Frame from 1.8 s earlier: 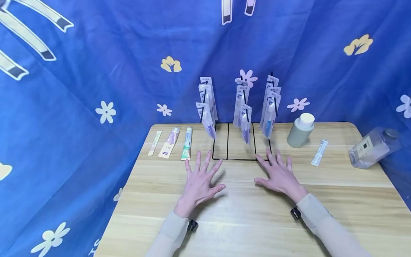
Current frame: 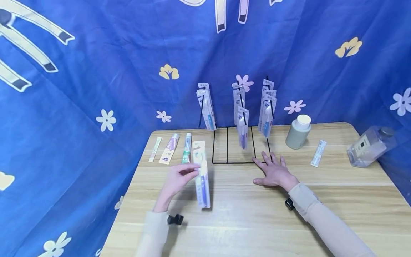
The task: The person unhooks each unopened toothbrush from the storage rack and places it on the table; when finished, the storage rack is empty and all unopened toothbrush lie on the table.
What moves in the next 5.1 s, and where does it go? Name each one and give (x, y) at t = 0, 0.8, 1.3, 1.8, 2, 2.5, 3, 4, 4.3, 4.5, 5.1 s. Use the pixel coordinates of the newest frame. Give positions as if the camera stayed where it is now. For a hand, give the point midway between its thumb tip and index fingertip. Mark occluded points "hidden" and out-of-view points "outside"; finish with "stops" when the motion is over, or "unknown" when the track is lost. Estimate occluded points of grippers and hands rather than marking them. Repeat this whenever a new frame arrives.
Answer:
packaged purple toothbrush: (202, 175) (163, 198) (170, 194) stops
packaged teal toothbrush: (205, 110) (205, 110) (205, 110) (207, 111) (208, 111) (214, 125) (190, 182) (182, 199) stops
left hand: (188, 171) (148, 194) (165, 149) (194, 115) (195, 112) (199, 123) (175, 174) (167, 166) (183, 127) (188, 115) (200, 105)

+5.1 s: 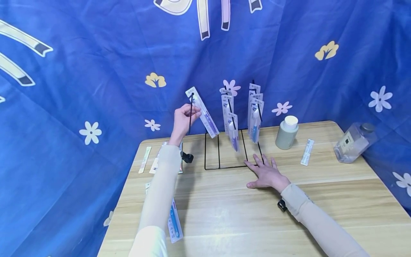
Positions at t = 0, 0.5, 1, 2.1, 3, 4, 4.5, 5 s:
packaged purple toothbrush: (202, 113) (216, 136) (197, 195) (188, 220) stops
packaged purple toothbrush: (233, 133) (233, 133) (233, 133) (233, 133) (233, 133) (235, 136) (271, 169) (279, 201)
left hand: (189, 111) (202, 133) (181, 185) (175, 183) (217, 169) stops

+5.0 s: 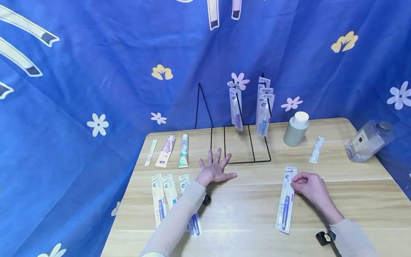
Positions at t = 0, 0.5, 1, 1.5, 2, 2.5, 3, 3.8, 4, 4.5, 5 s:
packaged purple toothbrush: (236, 109) (236, 109) (236, 109) (238, 122) (259, 154) (307, 191) (305, 197) (310, 202) stops
packaged teal toothbrush: (232, 86) (232, 86) (232, 86) (232, 86) (232, 86) (232, 86) (232, 86) (232, 86) (232, 86) (237, 119) (273, 155)
right hand: (283, 185) (274, 167) (227, 123) (227, 120) (250, 150) (296, 181) (296, 188) (226, 120) (224, 111) (227, 117) (262, 153)

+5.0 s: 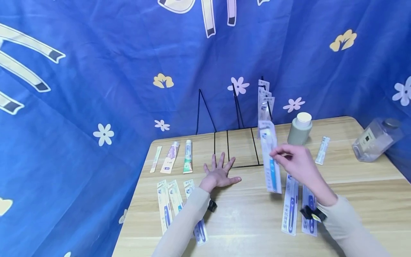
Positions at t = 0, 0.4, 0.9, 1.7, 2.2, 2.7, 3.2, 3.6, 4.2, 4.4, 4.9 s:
packaged teal toothbrush: (270, 157) (323, 188) (323, 201) (321, 208) stops
packaged teal toothbrush: (266, 113) (266, 113) (266, 113) (266, 113) (262, 120) (275, 129) (341, 185) (342, 203) (340, 206) stops
right hand: (263, 155) (317, 182) (318, 194) (271, 132) (251, 125) (271, 129) (335, 176) (334, 193) (328, 180) (302, 151) (255, 122)

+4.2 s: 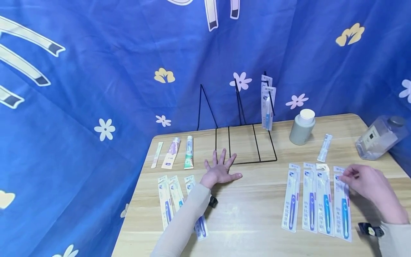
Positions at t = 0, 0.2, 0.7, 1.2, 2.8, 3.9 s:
packaged teal toothbrush: (268, 109) (268, 109) (266, 109) (270, 119) (357, 205) (356, 191)
packaged purple toothbrush: (265, 85) (265, 85) (265, 85) (265, 85) (265, 85) (263, 107)
right hand: (330, 178) (305, 149) (258, 119) (265, 122) (349, 182) (258, 106)

